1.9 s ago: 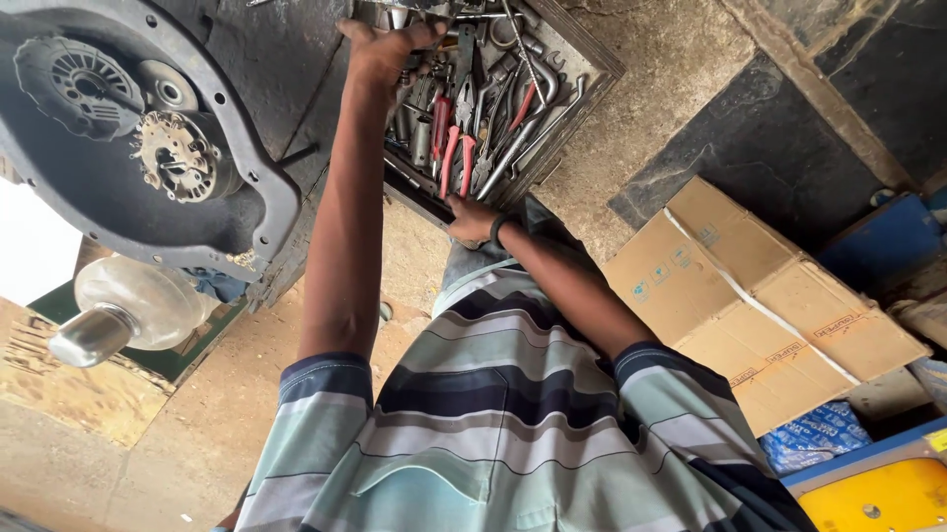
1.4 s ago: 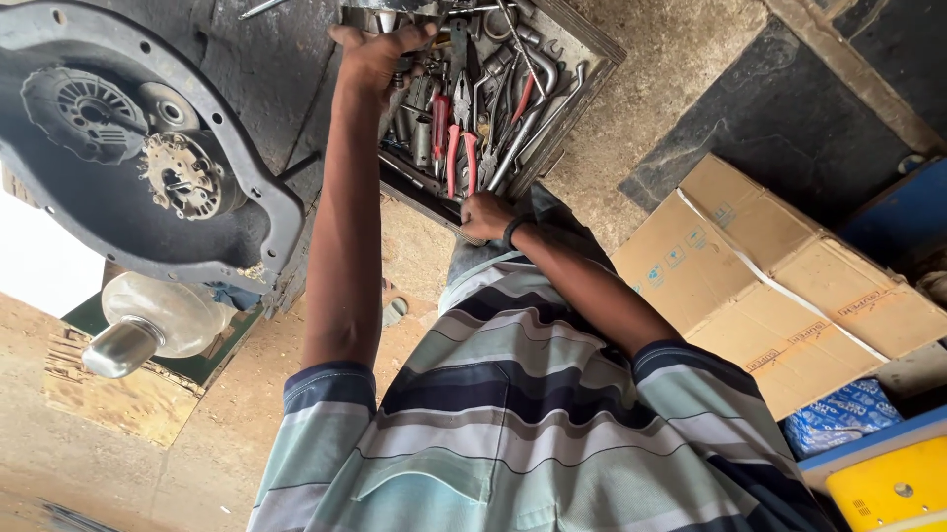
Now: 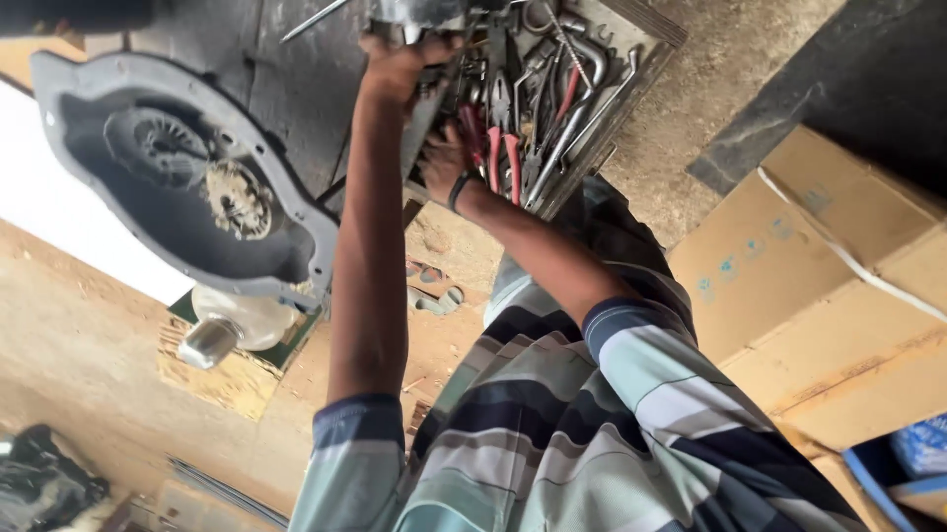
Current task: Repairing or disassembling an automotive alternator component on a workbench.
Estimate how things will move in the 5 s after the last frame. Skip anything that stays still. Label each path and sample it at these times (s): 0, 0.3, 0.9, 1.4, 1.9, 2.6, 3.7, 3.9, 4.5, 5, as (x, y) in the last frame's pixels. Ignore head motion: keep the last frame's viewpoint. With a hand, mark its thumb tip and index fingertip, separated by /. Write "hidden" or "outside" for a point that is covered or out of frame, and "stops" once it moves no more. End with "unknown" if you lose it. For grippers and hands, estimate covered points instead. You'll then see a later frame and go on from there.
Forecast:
alternator housing with rotor: (417, 15) (413, 22) (445, 25) outside outside outside outside outside outside outside
wooden tool drawer: (533, 100) (533, 100) (533, 100) (533, 100) (533, 100) (533, 100) (514, 86) (515, 104) (545, 101) (546, 100)
green-handled screwdriver: hidden hidden hidden (483, 160) (553, 115) (518, 95) (518, 95) (518, 95) (518, 95) (561, 119)
left hand: (449, 42)/(362, 34) (452, 48)/(371, 35) (440, 43)/(415, 34) (469, 37)/(370, 35) (487, 23)/(382, 29) outside (453, 17)/(372, 15) (449, 25)/(367, 23) (454, 29)/(351, 21) (447, 12)/(376, 25)
right hand: (406, 138)/(392, 137) (454, 190)/(442, 168) (438, 190)/(449, 172) (483, 190)/(473, 174) (529, 163)/(520, 134) (527, 144)/(515, 111) (564, 153)/(622, 101) (574, 165)/(628, 113) (627, 178)/(676, 127) (560, 150)/(556, 131)

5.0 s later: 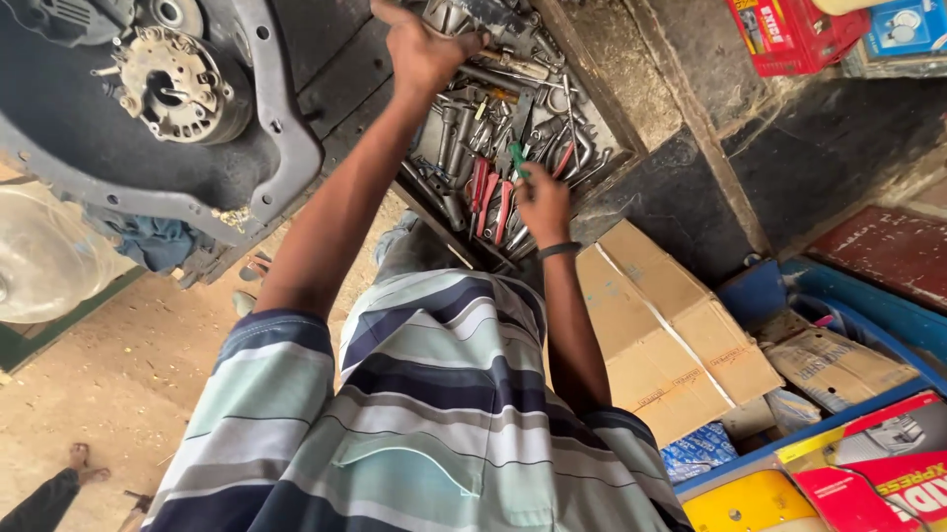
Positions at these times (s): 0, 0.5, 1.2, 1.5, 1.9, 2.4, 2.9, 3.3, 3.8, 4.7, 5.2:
alternator housing with rotor: (481, 15) (468, 14) (449, 13) (462, 16) (465, 6) (460, 5) (459, 5) (467, 9) (457, 12) stops
small steel punch: hidden hidden hidden hidden (450, 103) (443, 100) (498, 132) (537, 172) (504, 149) (575, 90) (532, 11)
left hand: (479, 34)/(404, 13) (484, 34)/(475, 18) (484, 43)/(473, 38) (487, 48)/(476, 27) (482, 51)/(470, 42) (479, 51)/(465, 43) (481, 47)/(471, 42) (475, 55)/(466, 43) (473, 58)/(460, 47) (466, 78)/(472, 47) (464, 75)/(466, 40)
right hand: (521, 181)/(522, 164) (455, 223)/(451, 210) (431, 187)/(439, 140) (432, 144)/(443, 97) (442, 172)/(433, 142) (427, 126)/(431, 101) (479, 152)/(480, 154) (507, 184)/(504, 188) (493, 184)/(493, 180) (522, 129)/(527, 118) (519, 49)/(515, 49)

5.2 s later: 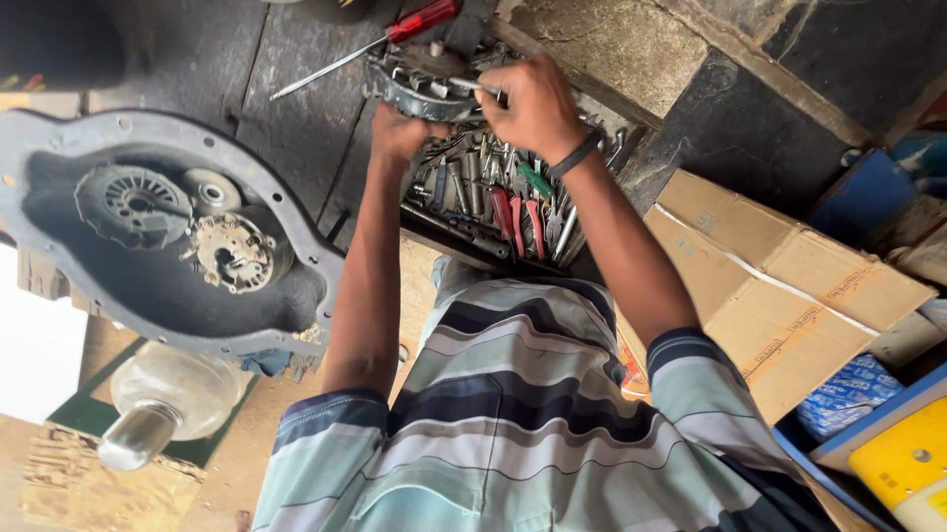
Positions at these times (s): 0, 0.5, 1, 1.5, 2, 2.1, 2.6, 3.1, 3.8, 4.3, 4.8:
alternator housing with rotor: (426, 86) (420, 81) (412, 72) (426, 79) (422, 77) (426, 80) (428, 93) (432, 86) (429, 86) stops
small steel punch: (471, 86) (443, 63) (463, 72) (479, 80) (508, 179) hidden hidden hidden hidden hidden hidden
worn cream-handled screwdriver: (504, 100) (504, 100) (504, 100) (504, 100) (504, 100) (504, 100) (504, 100) hidden hidden hidden (508, 128)
left hand: (448, 132)/(439, 100) (449, 131)/(436, 107) (449, 124)/(438, 98) (448, 130)/(437, 104) (442, 124)/(436, 111) (441, 127)/(435, 109) (451, 130)/(446, 121) (445, 130)/(443, 123) stops
right hand: (485, 94)/(482, 95) (463, 72)/(465, 63) (466, 79)/(461, 81) (514, 87)/(512, 78) (516, 190)/(499, 170) (526, 184)/(515, 166) (505, 157)/(493, 115) (502, 131)/(505, 124) (497, 136)/(485, 104) (489, 115)/(485, 109) (506, 149)/(505, 123)

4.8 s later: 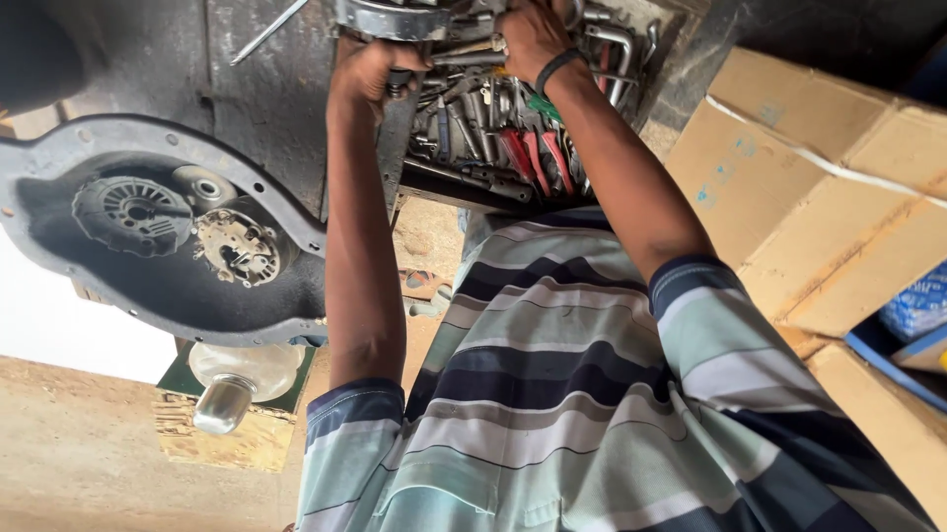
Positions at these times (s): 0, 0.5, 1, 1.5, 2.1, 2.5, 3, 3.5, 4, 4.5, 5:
alternator housing with rotor: (392, 15) (382, 13) (385, 13) (387, 7) (380, 8) (383, 14) (406, 12) outside (376, 13) outside outside
worn cream-handled screwdriver: (500, 43) (550, 71) (439, 112) (358, 82) (195, 122) (176, 124) (117, 168) (157, 242) outside outside outside
left hand: (418, 63)/(414, 49) (410, 59)/(406, 39) (421, 74)/(412, 46) (420, 71)/(400, 55) (419, 71)/(409, 55) (420, 73)/(409, 43) (428, 59)/(406, 24) (428, 39)/(380, 15) (408, 56)/(355, 36) (453, 105)/(452, 69) (506, 70)/(535, 12)
right hand: (509, 64)/(504, 32) (583, 98)/(571, 63) (535, 105)/(524, 66) (559, 53)/(503, 31) (509, 49)/(462, 21) (496, 38)/(452, 10) (493, 39)/outside (449, 11)/outside (502, 42)/(485, 27) (544, 71)/(500, 31) (554, 0)/outside

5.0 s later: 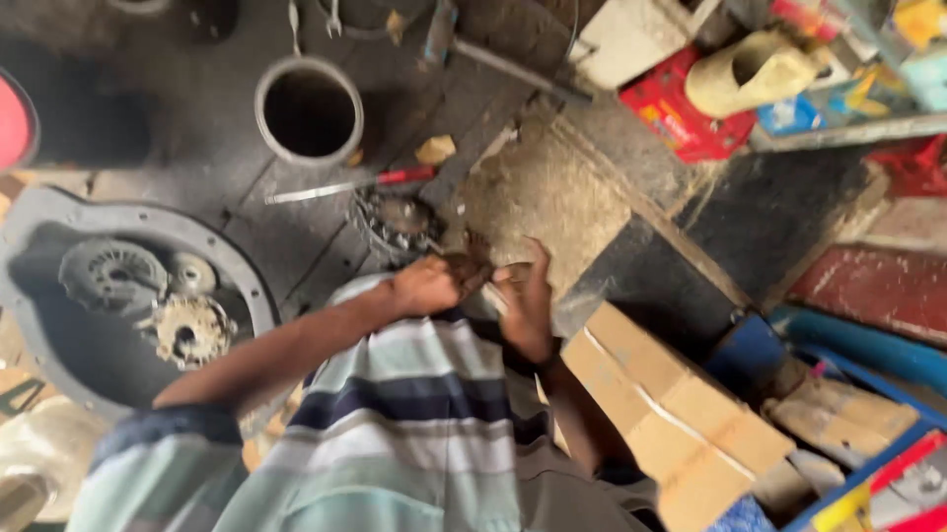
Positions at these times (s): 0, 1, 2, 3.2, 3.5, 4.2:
worn cream-handled screwdriver: (485, 284) (477, 296) (480, 284) (493, 260) (488, 247) (490, 247)
hammer with blue-marked head: (481, 55) (515, 227) (579, 374) (586, 348) (598, 360) (568, 294)
left hand: (461, 290)/(486, 267) (458, 296)/(482, 274) (454, 276)/(482, 256) (467, 268)/(494, 239) (463, 275)/(489, 224) (458, 280)/(490, 228)
right hand: (498, 274)/(527, 239) (509, 247)/(518, 256) (535, 354)/(529, 349) (563, 325)/(559, 323) (575, 330)/(569, 327) (535, 281)/(539, 280)

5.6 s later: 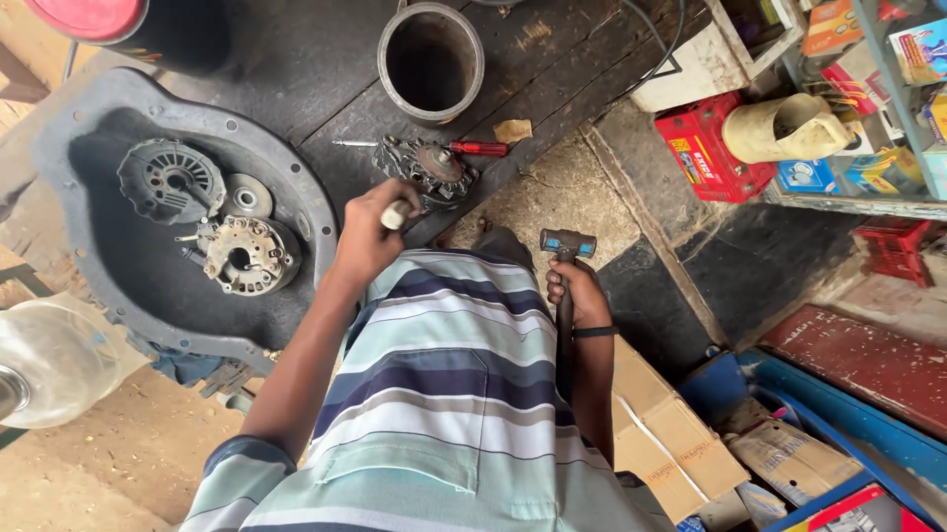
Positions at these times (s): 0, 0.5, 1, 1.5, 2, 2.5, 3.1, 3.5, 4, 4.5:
worn cream-handled screwdriver: (397, 213) (390, 209) (435, 209) (402, 222) (447, 220) (438, 220) (431, 244) (435, 249) (436, 242) (439, 200)
hammer with blue-marked head: (567, 266) (556, 276) (554, 272) (547, 261) (497, 264) (486, 287) (453, 404) (461, 363) (482, 323) (588, 254)
left hand: (395, 211)/(409, 200) (391, 216)/(408, 201) (419, 224)/(446, 197) (434, 208)/(415, 202) (449, 219)/(445, 195) (439, 226)/(428, 175) (434, 237)/(427, 193) (441, 237)/(433, 193) (452, 234)/(437, 187) (444, 244)/(429, 230)
right hand: (555, 263)/(552, 264) (546, 280)/(540, 283) (541, 278)/(539, 281) (534, 274)/(533, 273) (494, 290)/(503, 254) (492, 312)/(502, 245) (470, 378)/(446, 366) (477, 362)/(456, 326) (503, 343)/(490, 291) (570, 254)/(579, 258)

